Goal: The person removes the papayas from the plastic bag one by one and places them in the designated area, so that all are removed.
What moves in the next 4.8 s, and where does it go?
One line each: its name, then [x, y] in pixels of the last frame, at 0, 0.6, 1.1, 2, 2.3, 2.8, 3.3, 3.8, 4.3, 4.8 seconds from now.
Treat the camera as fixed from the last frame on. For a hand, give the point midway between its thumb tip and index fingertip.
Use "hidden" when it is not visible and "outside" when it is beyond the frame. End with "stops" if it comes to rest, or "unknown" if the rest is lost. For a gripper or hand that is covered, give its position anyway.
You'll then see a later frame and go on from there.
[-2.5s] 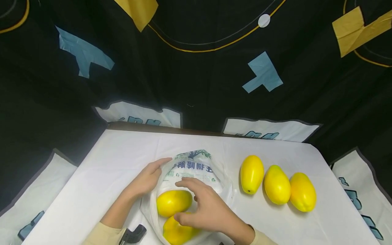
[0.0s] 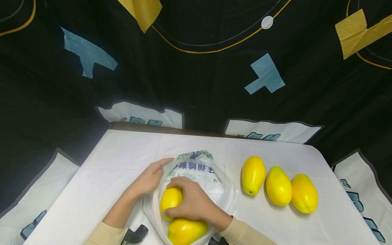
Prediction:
yellow papaya: [172, 203] [183, 199] [192, 195] [214, 191] [223, 193] [234, 200] [244, 208] [254, 216] [257, 221] [260, 221]
right hand: [161, 199] [172, 195] [181, 193] [204, 190] [213, 192] [224, 198] [234, 207] [242, 215] [244, 220] [249, 214]

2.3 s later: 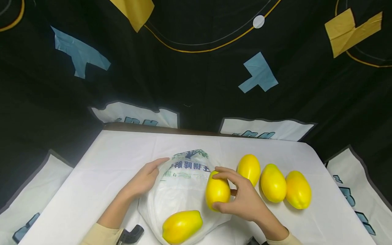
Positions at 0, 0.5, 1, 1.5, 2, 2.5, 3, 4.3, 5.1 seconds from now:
yellow papaya: [218, 191] [229, 198] [239, 205] [249, 214] [252, 218] [255, 217] [269, 222] stops
yellow papaya: [182, 227] [182, 227] [182, 227] [182, 227] [182, 227] [182, 227] [182, 227] [182, 227] [174, 224]
right hand: [208, 190] [219, 197] [229, 204] [238, 213] [239, 217] [244, 211] [241, 197] [176, 210] [162, 226]

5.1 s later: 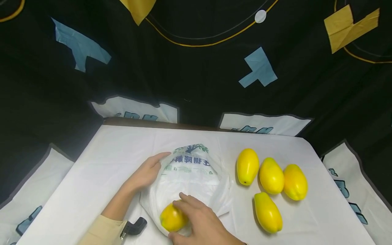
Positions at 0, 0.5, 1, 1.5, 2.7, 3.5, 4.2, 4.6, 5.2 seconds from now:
yellow papaya: [176, 216] [178, 211] [181, 208] [194, 201] [231, 192] [260, 192] [288, 197] [298, 205] hidden
right hand: [165, 218] [165, 211] [169, 209] [182, 202] [222, 192] [252, 191] [278, 191] [287, 197] unknown

